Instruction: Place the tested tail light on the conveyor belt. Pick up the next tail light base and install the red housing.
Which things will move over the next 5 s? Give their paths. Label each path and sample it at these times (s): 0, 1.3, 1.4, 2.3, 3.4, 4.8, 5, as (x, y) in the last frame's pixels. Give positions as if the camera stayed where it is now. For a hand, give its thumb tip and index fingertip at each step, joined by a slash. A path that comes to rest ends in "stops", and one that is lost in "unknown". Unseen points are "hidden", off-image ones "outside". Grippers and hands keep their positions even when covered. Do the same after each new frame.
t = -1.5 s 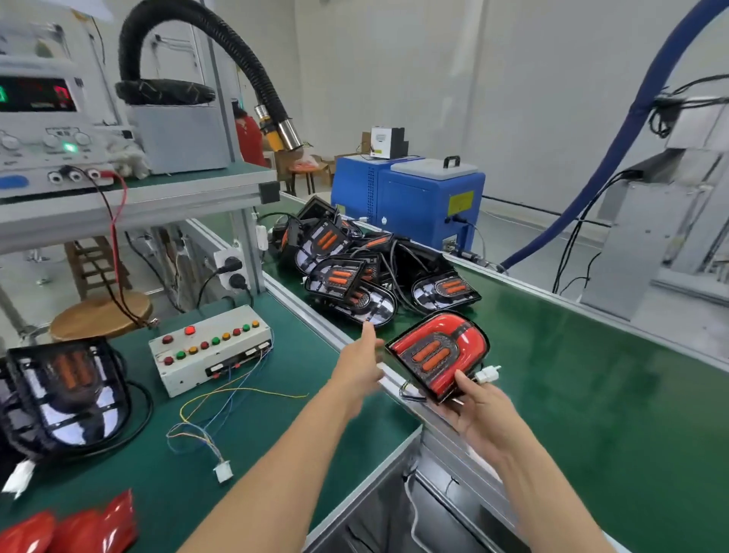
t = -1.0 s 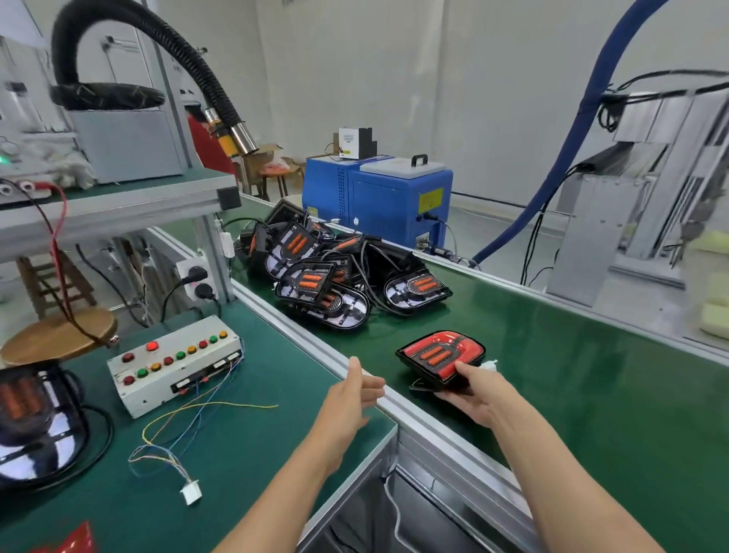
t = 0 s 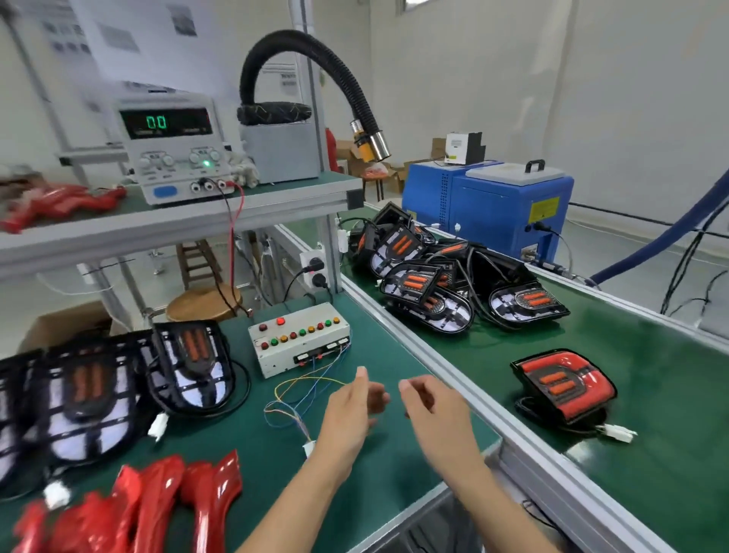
black tail light base with cable: (191, 365) (184, 368) (184, 368) (329, 440) (294, 469) stops
red plastic housing piece: (199, 490) (199, 490) (199, 490) (199, 490) outside (259, 383) (294, 409)
left hand: (361, 369)/(388, 392) (155, 389)/(143, 398) (153, 386)/(144, 398) (292, 419)/(268, 444) (212, 514)/(206, 508) (235, 391)/(243, 398) (186, 429)/(218, 446)
right hand: (403, 383)/(398, 395) (304, 431)/(307, 457) (305, 432)/(308, 456) (378, 388)/(335, 417) (324, 428)/(317, 430) (274, 412)/(277, 423) (320, 408)/(323, 401)

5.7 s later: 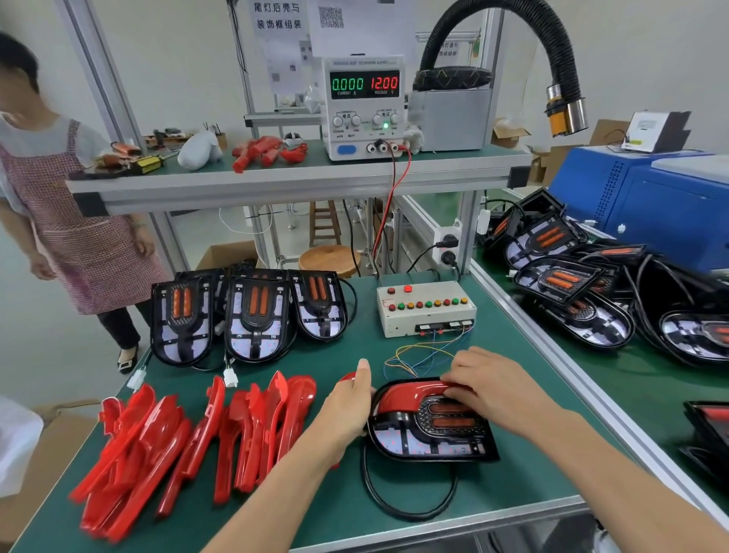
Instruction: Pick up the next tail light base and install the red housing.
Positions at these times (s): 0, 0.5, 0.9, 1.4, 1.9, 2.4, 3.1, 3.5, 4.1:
red plastic housing piece: (410, 393) (411, 387) (409, 391) (422, 386) (426, 387) (429, 387) (423, 392) stops
left hand: (360, 359)/(376, 399) (357, 357)/(383, 391) (365, 359)/(382, 390) (408, 378)/(395, 389) (410, 386)/(408, 381) (410, 389)/(414, 371) (407, 400)/(414, 381) (406, 384)/(411, 384) (405, 383)/(414, 381)
right hand: (443, 390)/(442, 385) (449, 390)/(448, 383) (442, 390)/(439, 381) (458, 392)/(445, 376) (465, 387)/(461, 381) (473, 380)/(459, 371) (470, 384)/(458, 374) stops

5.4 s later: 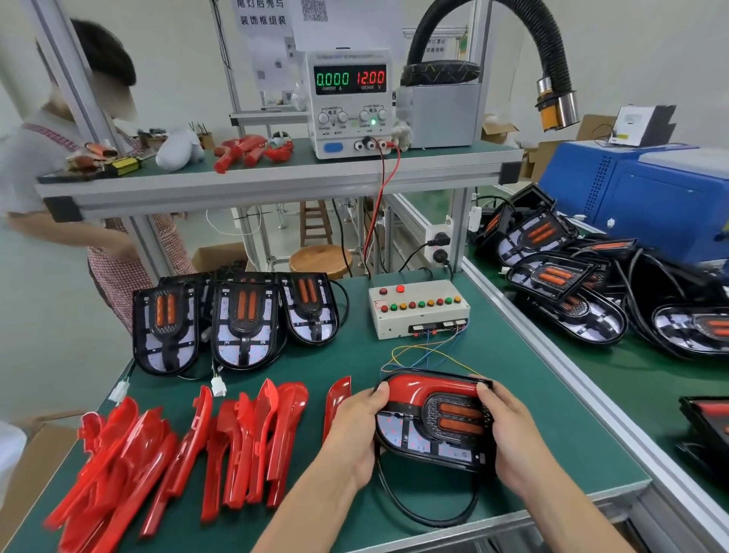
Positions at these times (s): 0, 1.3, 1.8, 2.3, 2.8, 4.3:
black tail light base with cable: (435, 420) (449, 416) (428, 429) (419, 431) (417, 435) (417, 415)
red plastic housing piece: (424, 388) (457, 388) (434, 400) (426, 400) (426, 403) (435, 389)
red plastic housing piece: (193, 439) (193, 439) (193, 439) (199, 397) (335, 403) (386, 390)
left hand: (389, 388)/(407, 396) (394, 375)/(401, 376) (256, 380)/(254, 382) (197, 418)/(192, 419) (327, 390)/(333, 388) (398, 406)/(357, 382)
right hand: (476, 385)/(458, 381) (492, 418)/(486, 424) (463, 431)/(470, 432) (453, 425)/(465, 429) (452, 424)/(452, 429) (456, 429)/(448, 422)

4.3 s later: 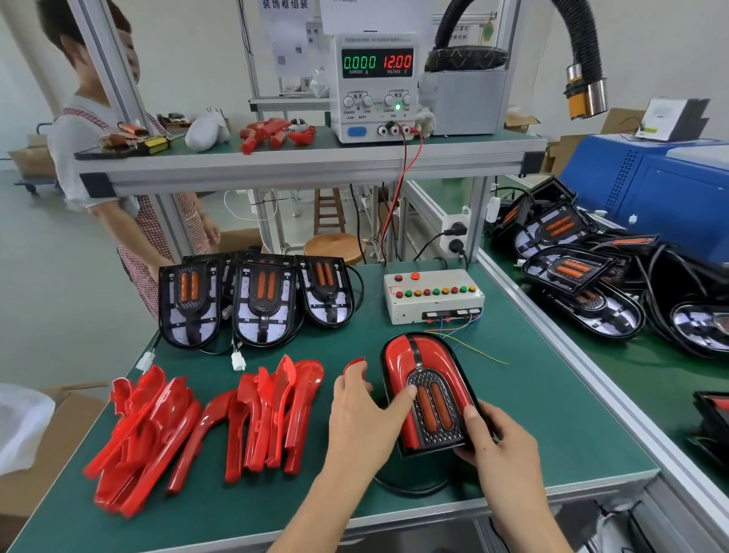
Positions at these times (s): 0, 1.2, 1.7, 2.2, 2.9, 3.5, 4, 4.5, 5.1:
black tail light base with cable: (431, 395) (440, 407) (441, 413) (443, 411) (433, 399) (438, 403) (437, 406) stops
red plastic housing piece: (449, 371) (466, 403) (468, 408) (471, 406) (464, 409) (470, 411) (469, 414) (470, 412) (468, 418)
red plastic housing piece: (401, 371) (417, 380) (418, 384) (422, 377) (419, 365) (425, 367) (424, 370) stops
left hand: (412, 385)/(372, 362) (418, 386)/(421, 385) (418, 392)/(425, 393) (420, 386)/(430, 392) (387, 377)/(390, 372) (387, 379)/(397, 375) (387, 380)/(394, 378) (389, 378)/(399, 374) (387, 385)/(396, 381)
right hand: (468, 410)/(460, 403) (413, 328)/(415, 326) (410, 346)/(416, 347) (414, 340)/(420, 345) (443, 330)/(443, 345) (456, 346)/(447, 358) (454, 348)/(447, 359) (450, 347)/(444, 358) (445, 353)/(443, 361)

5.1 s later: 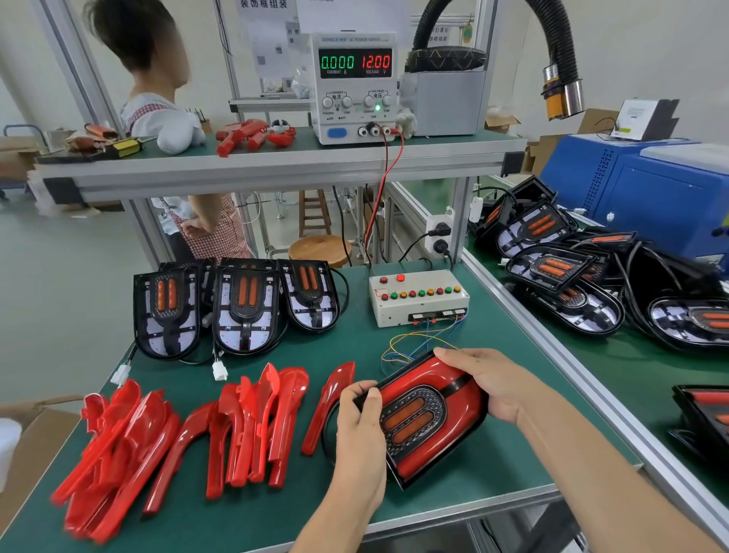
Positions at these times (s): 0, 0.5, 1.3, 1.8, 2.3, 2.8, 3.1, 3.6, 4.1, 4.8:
red plastic housing piece: (454, 422) (456, 421) (459, 429) (461, 429) (459, 432) (461, 434) (451, 439) (451, 434) stops
red plastic housing piece: (409, 379) (411, 378) (414, 385) (417, 385) (414, 386) (416, 388) (398, 405) (387, 408) (411, 381) (411, 383)
left hand: (372, 391)/(382, 387) (374, 389)/(384, 385) (386, 384)/(391, 385) (388, 387)/(386, 386) (390, 388)/(386, 388) (398, 385)/(391, 390) (445, 375)/(431, 393) (434, 376)/(427, 385) (430, 372)/(419, 389) (426, 372)/(403, 379)
right hand: (431, 356)/(429, 364) (433, 354)/(431, 362) (426, 366)/(428, 363) (425, 371)/(429, 366) (422, 368)/(430, 368) (426, 371)/(433, 371) (415, 370)/(424, 368) (434, 355)/(427, 369) stops

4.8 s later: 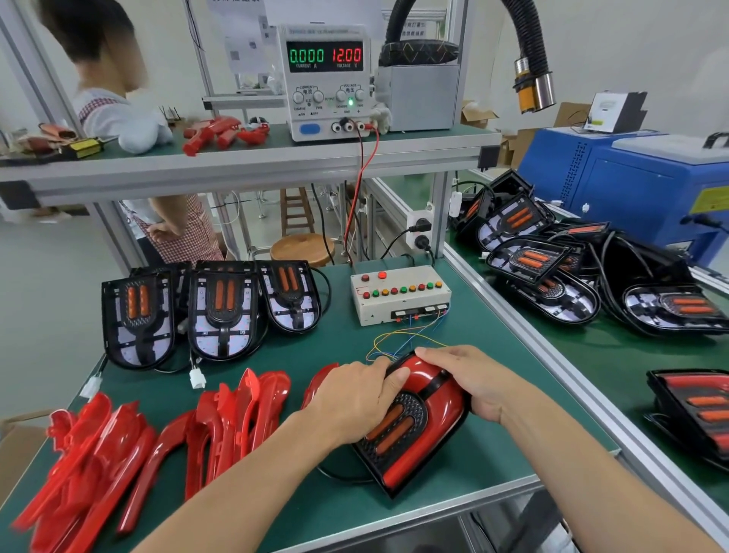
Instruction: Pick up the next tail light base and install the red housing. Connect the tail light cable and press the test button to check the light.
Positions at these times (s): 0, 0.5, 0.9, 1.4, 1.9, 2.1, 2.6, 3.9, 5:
black tail light base with cable: (406, 424) (406, 423) (407, 420) (430, 403) (437, 411) (436, 413) (429, 375) (391, 428) (394, 441)
red plastic housing piece: (435, 430) (434, 428) (437, 424) (462, 413) (468, 420) (467, 423) (458, 369) (413, 404) (416, 431)
red plastic housing piece: (393, 382) (394, 380) (397, 379) (412, 370) (416, 377) (414, 380) (404, 358) (358, 421) (364, 472)
thin test wires with white connector: (394, 341) (394, 341) (394, 341) (394, 341) (394, 341) (394, 341) (394, 341) (394, 341) (462, 382)
left hand: (407, 371)/(386, 377) (405, 368)/(386, 378) (389, 345)/(385, 381) (378, 397)/(389, 414) (381, 411)/(394, 424) (380, 412)/(395, 428) (391, 406)/(410, 420) (339, 409)/(352, 408) (454, 361)/(454, 353)
right hand: (412, 353)/(407, 366) (411, 347)/(407, 366) (434, 358)/(421, 363) (466, 348)/(450, 353) (464, 347)/(449, 358) (464, 352)/(452, 359) (469, 380)/(443, 375) (425, 397)/(452, 412) (475, 401)/(469, 396)

